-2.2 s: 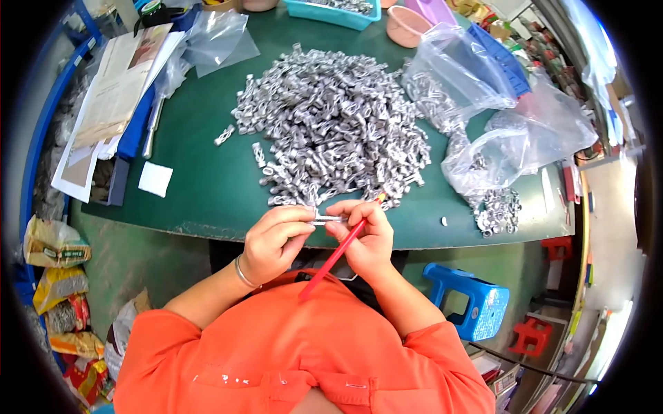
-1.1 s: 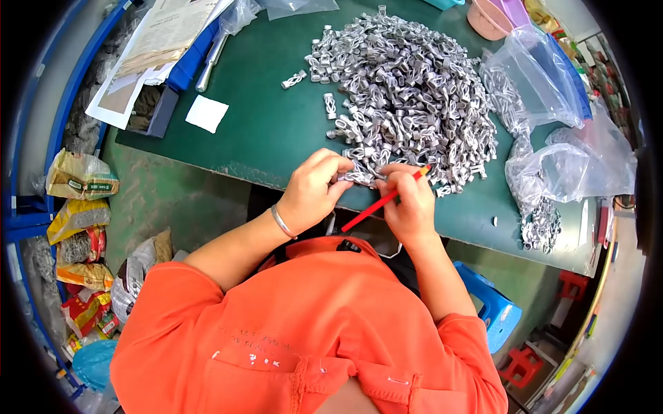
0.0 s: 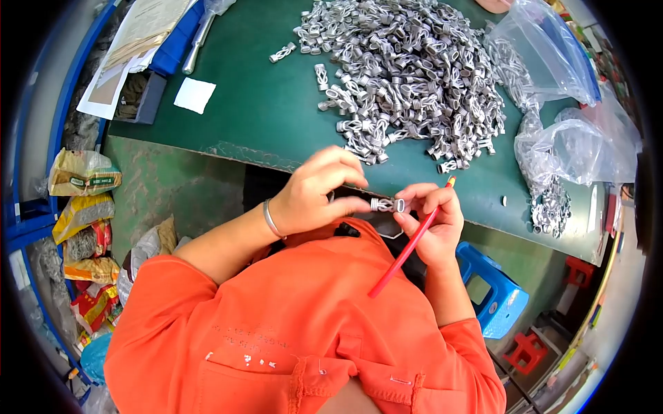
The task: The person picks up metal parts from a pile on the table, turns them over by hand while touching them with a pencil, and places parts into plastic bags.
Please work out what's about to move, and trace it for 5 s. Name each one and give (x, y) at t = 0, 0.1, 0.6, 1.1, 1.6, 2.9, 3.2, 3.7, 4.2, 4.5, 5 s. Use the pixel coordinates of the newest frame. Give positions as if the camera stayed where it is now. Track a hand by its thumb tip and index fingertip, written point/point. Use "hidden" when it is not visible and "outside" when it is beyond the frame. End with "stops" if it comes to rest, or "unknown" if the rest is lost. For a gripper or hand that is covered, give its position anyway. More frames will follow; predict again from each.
red pencil: (413, 239) (409, 237) (393, 210) (405, 223) (404, 222) (386, 160) (398, 198) (418, 222) (411, 229) (388, 183) (415, 220)
silver metal part: (366, 156) (366, 156) (373, 174) (385, 186) (394, 189) hidden hidden hidden hidden hidden hidden
silver metal part: hidden hidden hidden hidden hidden (366, 152) (377, 155) (390, 186) (374, 206) hidden hidden
silver metal part: hidden hidden hidden hidden hidden hidden hidden hidden (364, 157) (367, 155) (391, 184)
left hand: (361, 203)/(359, 185) (351, 175)/(348, 155) (351, 167)/(352, 166) (376, 200)/(380, 184) (374, 186)/(376, 177) (348, 163)/(355, 151) (369, 165)/(370, 150) (378, 192)/(384, 175) (356, 183)/(355, 176) (360, 179)/(362, 164) (376, 188)/(381, 170)
right hand: (399, 216)/(429, 210) (396, 212)/(421, 211) (386, 185)/(404, 187) (390, 188)/(411, 186) (385, 194)/(417, 206) (379, 140)/(395, 140) (387, 164)/(411, 176) (405, 187)/(425, 185) (398, 195)/(421, 200) (382, 160)/(398, 163) (401, 187)/(420, 186)

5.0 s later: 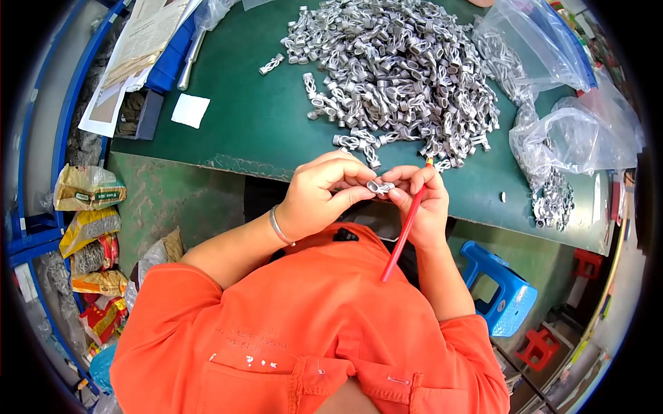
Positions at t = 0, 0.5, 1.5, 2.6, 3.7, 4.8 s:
red pencil: (407, 221) (404, 231) (404, 222) (395, 213) (394, 210) (404, 236)
silver metal part: (380, 187) (380, 206) hidden hidden hidden hidden
silver metal part: (371, 156) (371, 156) (381, 191) hidden hidden hidden
silver metal part: hidden (350, 158) (350, 158) (368, 170) (367, 178) hidden
left hand: (366, 192)/(370, 173) (360, 211)/(365, 194) (366, 198)/(372, 178) (347, 170)/(353, 161) (352, 177)/(356, 170) (355, 155)/(363, 139)
right hand: (392, 189)/(411, 188) (382, 214)/(415, 211) (391, 199)/(418, 197) (387, 171)/(398, 170) (386, 181)/(401, 178) (395, 208)/(413, 210)

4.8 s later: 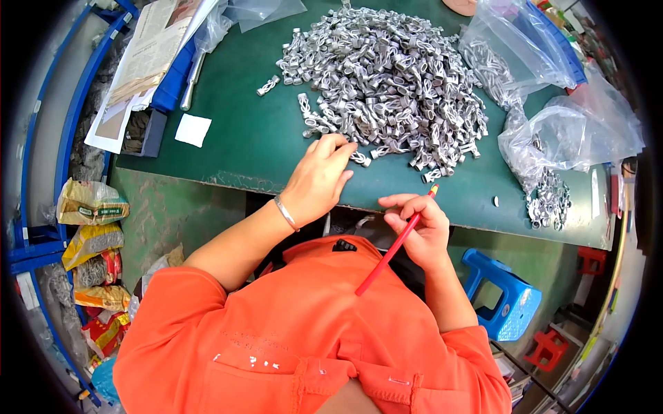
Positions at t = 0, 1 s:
silver metal part: (358, 158) (388, 204)
left hand: (347, 169)/(354, 154) (368, 211)/(368, 203)
right hand: (387, 217)/(404, 218) (387, 213)/(414, 201)

